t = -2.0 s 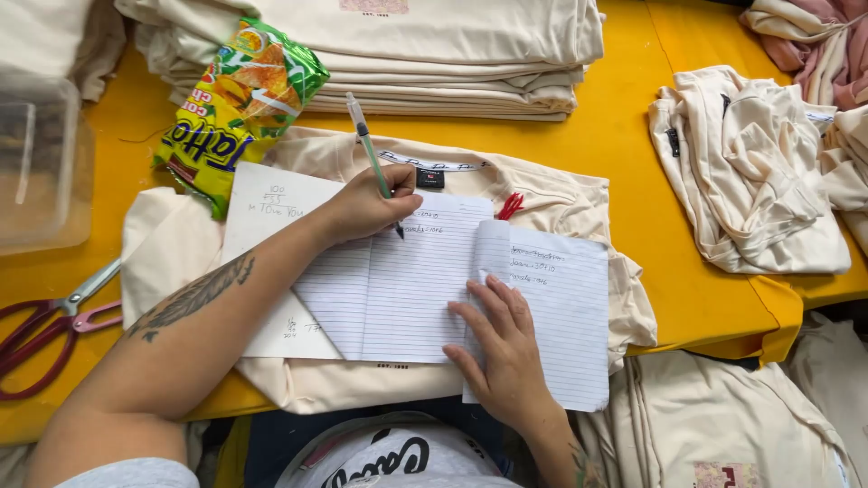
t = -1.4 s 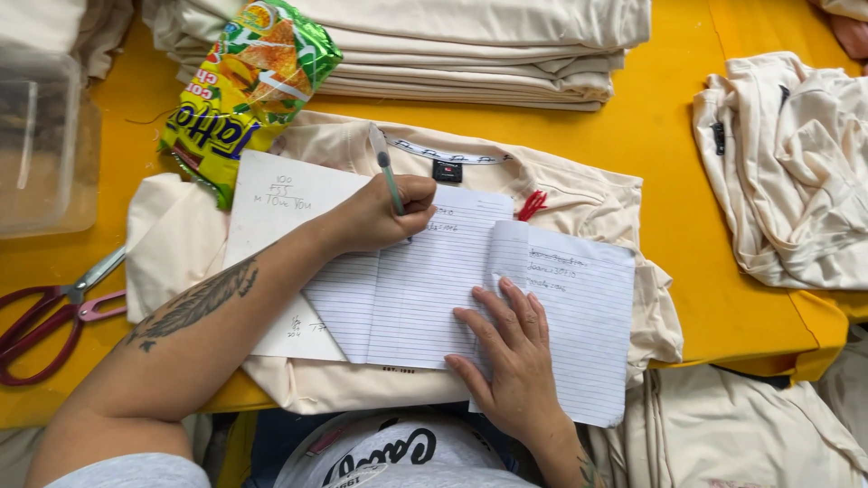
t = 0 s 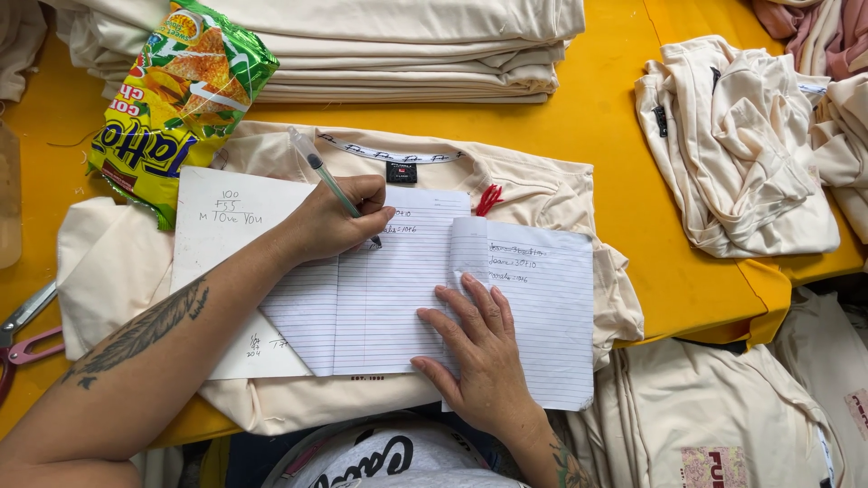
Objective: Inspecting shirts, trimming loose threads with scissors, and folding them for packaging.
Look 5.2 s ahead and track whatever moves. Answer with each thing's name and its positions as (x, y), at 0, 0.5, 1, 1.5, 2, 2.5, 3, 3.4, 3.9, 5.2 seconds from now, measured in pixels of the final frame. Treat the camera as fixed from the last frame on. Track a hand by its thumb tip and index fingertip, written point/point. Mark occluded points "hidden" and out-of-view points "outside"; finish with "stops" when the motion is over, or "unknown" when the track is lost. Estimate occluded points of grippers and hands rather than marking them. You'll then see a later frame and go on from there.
green ballpoint pen: (335, 188) (341, 183) (342, 188) (331, 177) (363, 180) (355, 182) (208, 111) (36, 100) (44, 105) (175, 128)
left hand: (391, 212)/(361, 215) (398, 212)/(369, 216) (398, 214)/(370, 218) (396, 203)/(369, 213) (404, 211)/(382, 214) (407, 210)/(381, 216) (289, 96)/(288, 143) (96, 33)/(178, 90) (99, 40)/(198, 104) (202, 69)/(247, 127)
right hand: (416, 358)/(422, 314) (418, 360)/(425, 317) (419, 361)/(426, 318) (418, 361)/(425, 318) (415, 362)/(423, 319) (417, 362)/(425, 317) (431, 350)/(442, 315) (425, 350)/(434, 316) (425, 348)/(435, 313) (412, 427)/(431, 351)

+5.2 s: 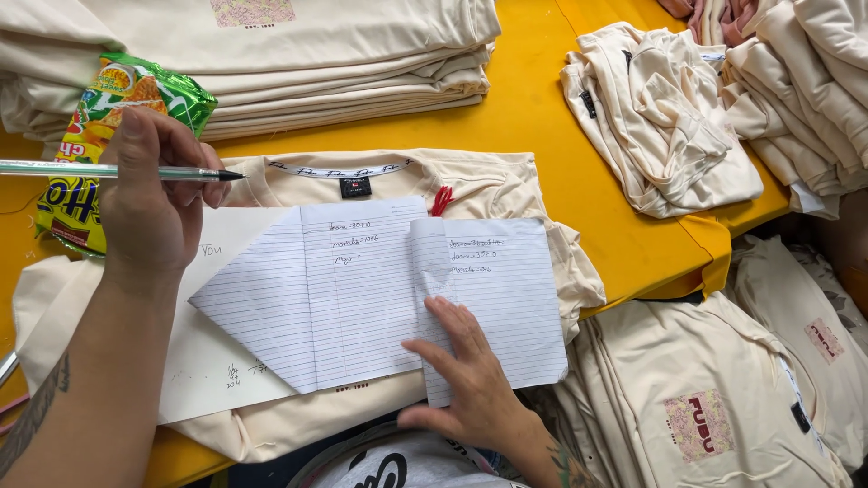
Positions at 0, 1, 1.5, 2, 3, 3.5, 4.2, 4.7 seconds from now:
green ballpoint pen: (115, 171) (395, 341) (379, 372) (411, 375) (452, 400) (461, 389) (326, 341) (216, 305)
small notepad with rolled-back pages: (488, 305) (510, 281) (494, 290) (497, 287) (612, 208) (499, 228) stops
left hand: (133, 112)/(188, 162) (451, 359)/(473, 340) (435, 384)/(456, 349) (463, 399)/(469, 338) (417, 349)/(419, 357) (423, 360)/(436, 363) (330, 350)/(347, 326) (280, 353)/(282, 347)
right hand: (397, 422)/(404, 346) (582, 337)/(572, 304) (554, 351)/(576, 321) (549, 349)/(562, 323) (609, 308)/(628, 284) (552, 299)/(575, 268) (539, 305)/(543, 279) (474, 333)/(482, 309)

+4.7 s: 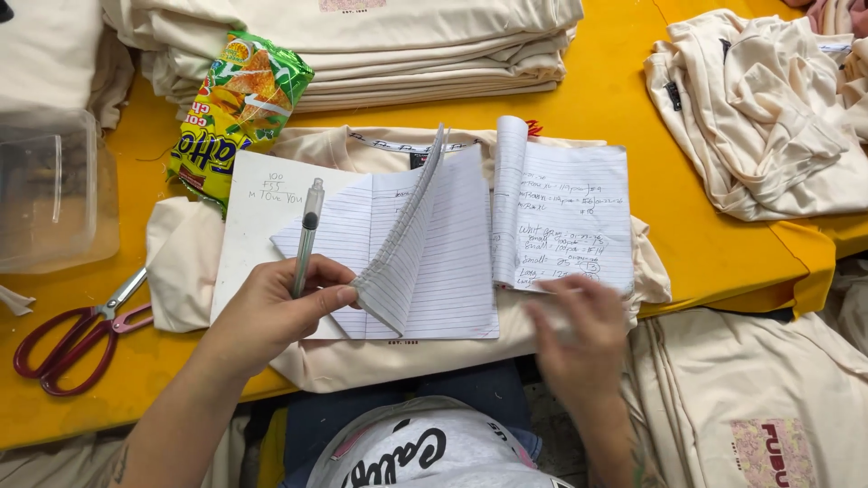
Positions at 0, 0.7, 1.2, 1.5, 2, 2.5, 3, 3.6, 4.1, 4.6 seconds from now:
green ballpoint pen: (305, 244) (214, 273) (193, 281) (189, 293) (195, 299) (388, 292) (220, 291) (444, 289) (461, 298) (460, 291)
red-covered lined notebook: (370, 255) (384, 251) (376, 248) (372, 249) (367, 253) (365, 253) (379, 253) (371, 249) (358, 259) (351, 258)
left hand: (353, 294)/(354, 290) (268, 312)/(270, 304) (236, 321)/(233, 317) (229, 329)/(226, 330) (233, 334)/(227, 336) (406, 319)/(406, 317) (267, 324)/(254, 282) (425, 292)/(419, 283) (450, 314)/(435, 287) (453, 310)/(434, 284)
right hand: (531, 305)/(542, 283) (472, 305)/(495, 247) (435, 319)/(482, 230) (394, 327)/(437, 226) (481, 290)/(482, 236) (479, 286)/(469, 266) (410, 309)/(393, 285) (442, 333)/(439, 278) (499, 301)/(493, 291) (477, 270)/(481, 265)

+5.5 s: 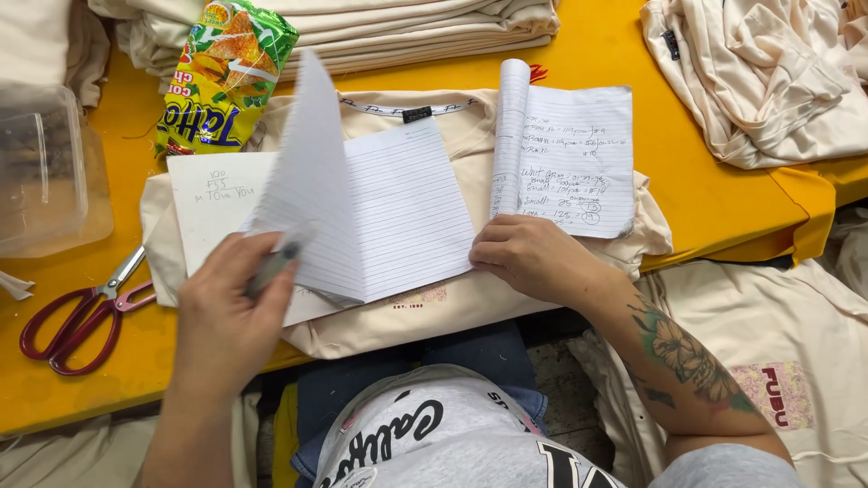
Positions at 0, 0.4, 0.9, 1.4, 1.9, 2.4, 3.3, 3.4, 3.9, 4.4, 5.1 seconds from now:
green ballpoint pen: (275, 264) (206, 282) (248, 291) (286, 272) (356, 266) (370, 273) (332, 273) (327, 277) (333, 271) (238, 267) (337, 294)
red-covered lined notebook: (353, 224) (325, 230) (324, 232) (341, 231) (321, 233) (323, 239) (323, 242) (323, 243) (319, 242) (347, 244) (329, 240)
left hand: (289, 272)/(294, 248) (218, 293)/(216, 271) (245, 299)/(261, 286) (293, 284)/(295, 266) (356, 276)/(363, 274) (386, 287)/(371, 286) (349, 282)/(349, 298) (345, 284)/(345, 295) (368, 285)/(336, 299) (277, 269)/(280, 276) (350, 302)/(350, 280)
right hand: (475, 265)/(480, 263) (437, 245)/(442, 249) (445, 316)/(379, 254) (405, 225)/(398, 228) (416, 234)/(413, 228) (409, 232)/(406, 240) (421, 246)/(437, 164) (414, 237)/(420, 174) (362, 320)/(395, 204) (392, 280)/(401, 255) (452, 235)/(427, 233)

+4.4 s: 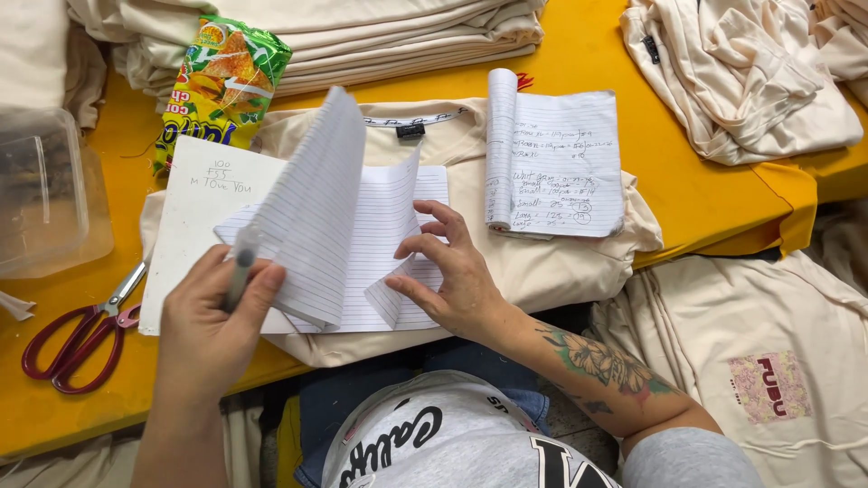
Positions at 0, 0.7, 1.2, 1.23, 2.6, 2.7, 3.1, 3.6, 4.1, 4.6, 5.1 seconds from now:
green ballpoint pen: (240, 274) (337, 296) (236, 309) (241, 310) (172, 271) (162, 269) (239, 109) (154, 239) (318, 277) (278, 312) outside
red-covered lined notebook: (346, 248) (328, 245) (322, 258) (323, 259) (315, 256) (323, 260) (324, 272) (290, 282) (372, 252) (351, 323) outside
left hand: (278, 275)/(281, 282) (350, 303)/(350, 282) (262, 305)/(211, 241) (273, 312)/(228, 247) (181, 284)/(146, 230) (160, 289)/(134, 232) (287, 82)/(356, 129) (121, 265)/(143, 269) (285, 237)/(283, 190) (218, 340)/(258, 271) outside
right hand: (390, 281)/(398, 257) (447, 236)/(423, 236) (428, 252)/(422, 233) (428, 252)/(428, 223) (442, 259)/(444, 201) (443, 263)/(456, 195) (447, 278)/(440, 227) (462, 258)/(461, 217) (424, 262)/(412, 232) (397, 263)/(379, 259) (374, 206)/(364, 179)

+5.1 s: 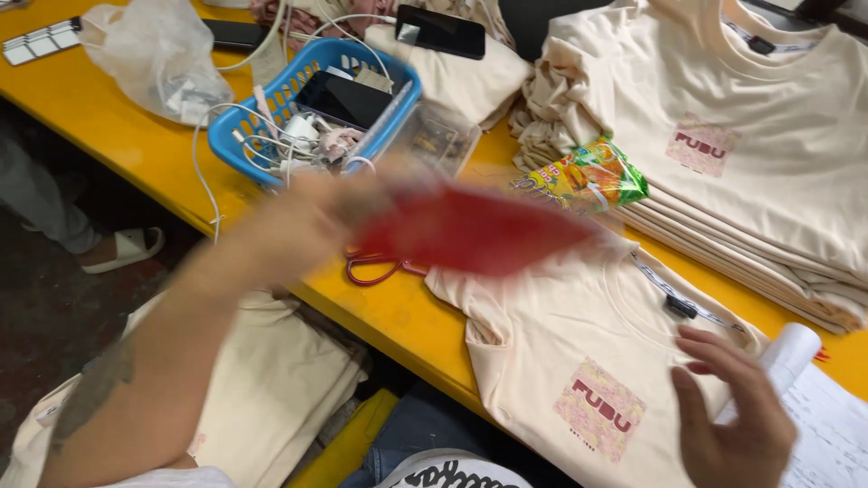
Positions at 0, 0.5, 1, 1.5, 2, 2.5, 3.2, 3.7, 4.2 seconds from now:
green ballpoint pen: (364, 206) (238, 43) (191, 54) (219, 59) (174, 46) (237, 75) (230, 107) (270, 129) (493, 332)
red-covered lined notebook: (468, 228) (261, 64) (248, 78) stops
left hand: (401, 203)/(447, 191) (222, 63)/(222, 48) (195, 82)/(195, 67) (221, 89)/(206, 86) (204, 52)/(158, 39) (258, 93)/(276, 83) (244, 107)/(200, 55) (266, 112)/(197, 58) (488, 312)/(512, 308)
right hand: (675, 364)/(687, 342) (587, 383)/(581, 365) (582, 381)/(575, 368) (580, 380)/(574, 369) (578, 381)/(571, 372) (581, 379)/(573, 365) (682, 392)/(675, 380) (673, 361)/(666, 344) (491, 377)/(488, 409)

